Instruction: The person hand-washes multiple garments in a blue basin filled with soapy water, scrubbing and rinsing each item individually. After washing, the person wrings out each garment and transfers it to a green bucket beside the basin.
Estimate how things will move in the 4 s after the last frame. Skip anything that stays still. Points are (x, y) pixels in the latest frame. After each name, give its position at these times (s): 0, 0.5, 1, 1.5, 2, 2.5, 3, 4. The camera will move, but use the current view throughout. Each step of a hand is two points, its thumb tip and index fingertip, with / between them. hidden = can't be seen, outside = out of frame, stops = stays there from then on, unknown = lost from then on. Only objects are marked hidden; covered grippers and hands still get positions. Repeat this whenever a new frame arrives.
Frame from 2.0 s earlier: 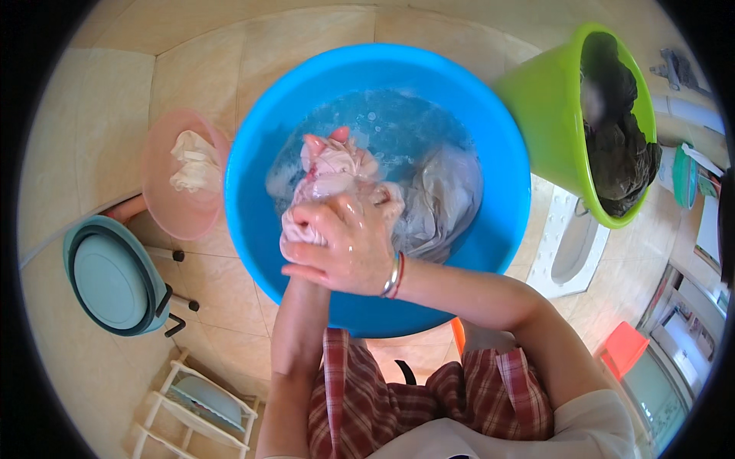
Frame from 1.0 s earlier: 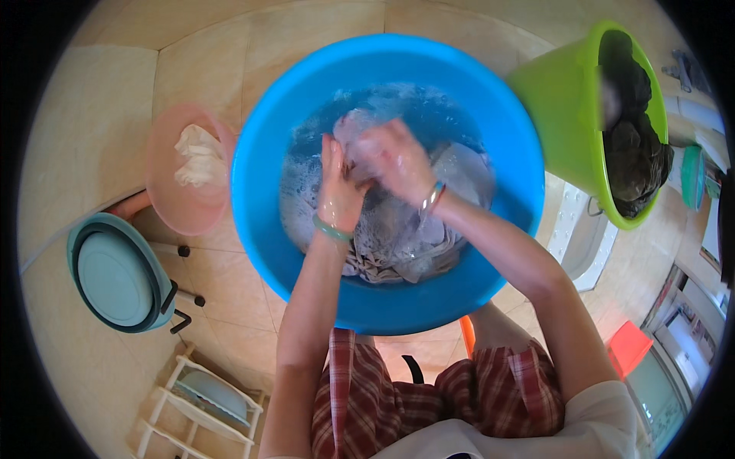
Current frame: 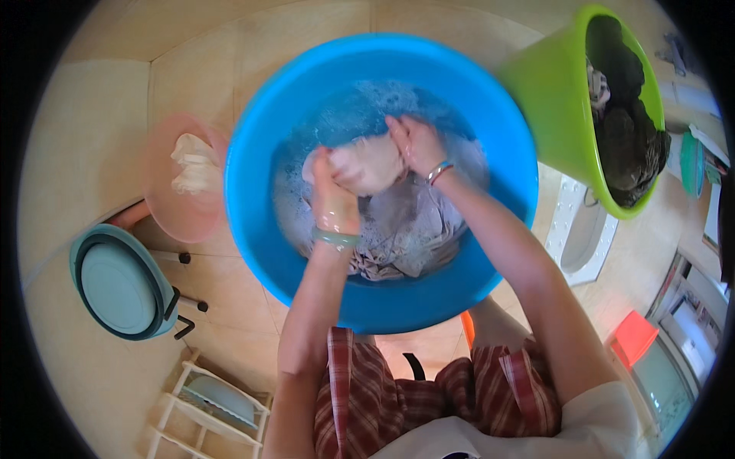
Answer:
pale pink garment: (365, 165) (338, 147) (350, 171) (374, 147) (351, 174) (356, 161) (354, 135) (403, 207)
left hand: (323, 153)/(331, 149) (330, 148)/(332, 127) (319, 146)/(345, 135) (298, 151)/(310, 140) (308, 140)/(343, 122) (348, 151)/(327, 158) (300, 140)/(292, 134) (370, 197)/(392, 175)
right hand: (396, 126)/(402, 130) (343, 184)/(336, 177) (296, 234)/(311, 230) (398, 122)/(406, 114) (325, 238)/(321, 220) (302, 201)/(318, 202) (398, 132)/(402, 113) (410, 142)/(391, 135)

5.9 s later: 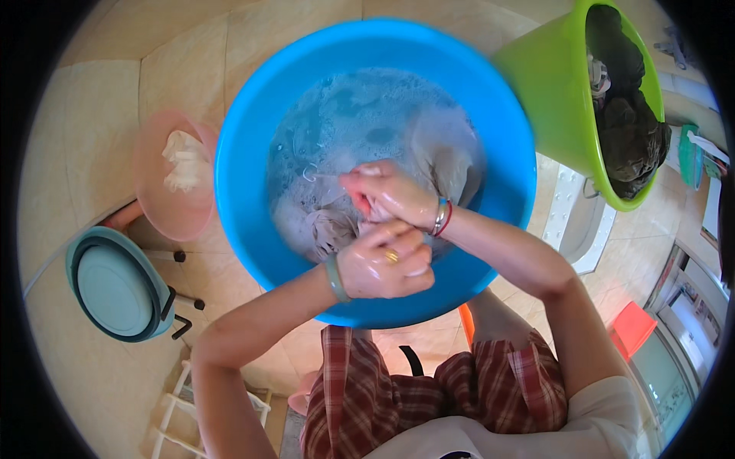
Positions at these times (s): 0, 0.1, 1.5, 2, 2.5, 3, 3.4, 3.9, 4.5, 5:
pale pink garment: (379, 215) (382, 207) (625, 54) (615, 67) stops
pale lavender-grey garment: (444, 155) (444, 155) (444, 155) (434, 167) (414, 172) (418, 184) (375, 182) (387, 183) (393, 179) (400, 176)
left hand: (412, 268)/(413, 267) (407, 252)/(407, 251) (596, 94)/(586, 59) (387, 190)/(379, 158) (388, 220)/(364, 178) (389, 199)/(387, 183) (371, 183)/(377, 172) (362, 201)/(358, 176) (353, 179)/(350, 170) (362, 188)/(360, 162)
right hand: (340, 183)/(360, 208) (352, 165)/(360, 190) (600, 104)/(629, 81) (442, 186)/(421, 145) (416, 158)/(422, 146) (436, 179)/(437, 159) (419, 192)/(414, 179) (431, 149)/(433, 145) (410, 180)/(412, 166) (431, 174)/(402, 170)

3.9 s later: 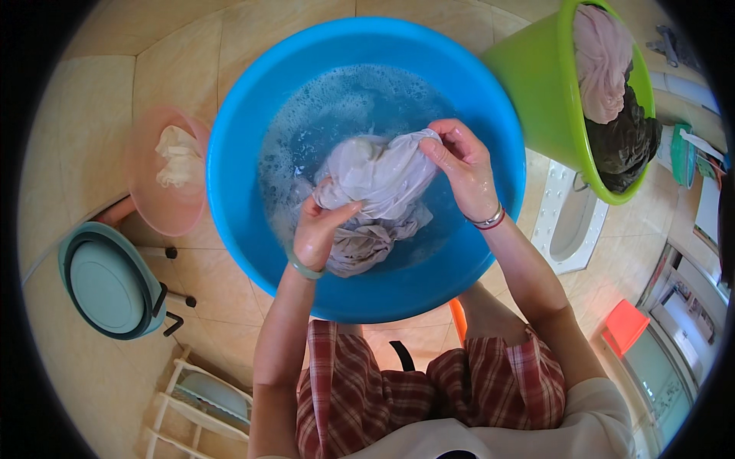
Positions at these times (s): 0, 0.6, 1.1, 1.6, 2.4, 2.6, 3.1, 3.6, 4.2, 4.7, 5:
pale lavender-grey garment: (379, 176) (385, 173) (392, 169) (418, 166) (416, 223) (399, 166) (372, 168) (369, 157) (397, 163) (384, 197) (397, 175)
left hand: (354, 195)/(350, 170) (345, 173)/(342, 164) (354, 181)/(352, 155) (358, 201)/(351, 179) (389, 291)/(393, 241) (335, 198)/(325, 157) (323, 138)/(322, 117) (323, 137)/(349, 129) (337, 160)/(356, 154) (351, 167)/(368, 163) (346, 168)/(364, 162)
right hand: (423, 143)/(424, 139) (402, 173)/(404, 160) (423, 167)/(394, 164) (439, 164)/(436, 147) (449, 199)/(443, 181) (453, 138)/(458, 105) (374, 117)/(375, 96) (297, 216)/(314, 206) (339, 161)/(347, 165) (358, 136)/(368, 144) (339, 177)/(347, 179)

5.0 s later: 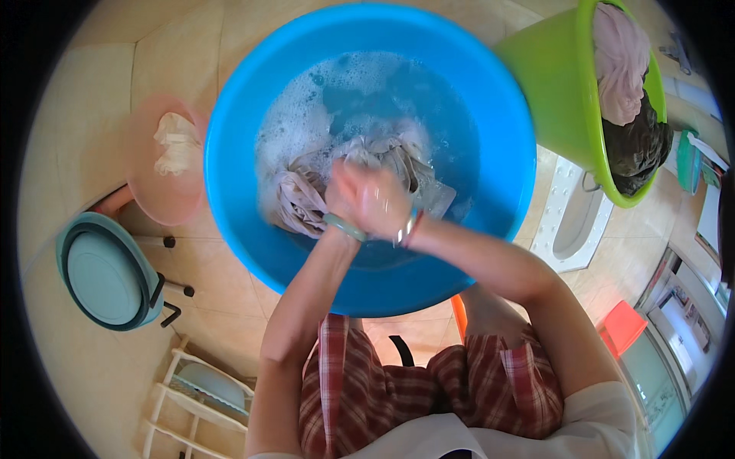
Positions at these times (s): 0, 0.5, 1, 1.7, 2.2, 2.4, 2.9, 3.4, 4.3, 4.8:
pale lavender-grey garment: (402, 166) (392, 192) (399, 192) (410, 182) (424, 201) (433, 177) (383, 163) (402, 170) (414, 201) (410, 197)
left hand: (350, 157)/(369, 151) (356, 165)/(373, 164) (381, 171)/(396, 176) (392, 174)/(380, 170) (377, 222)/(372, 186) (358, 217)/(350, 192) (337, 136)/(315, 114) (338, 144)/(354, 139) (415, 279)/(400, 270) (383, 185)/(382, 184)
right hand: (342, 166)/(350, 169) (362, 145)/(368, 142) (383, 123)/(385, 113) (426, 109)/(419, 104) (453, 175)/(449, 175) (493, 121)/(488, 125) (395, 126)/(395, 99) (321, 196)/(329, 195) (416, 144)/(420, 135) (417, 167)/(420, 163)

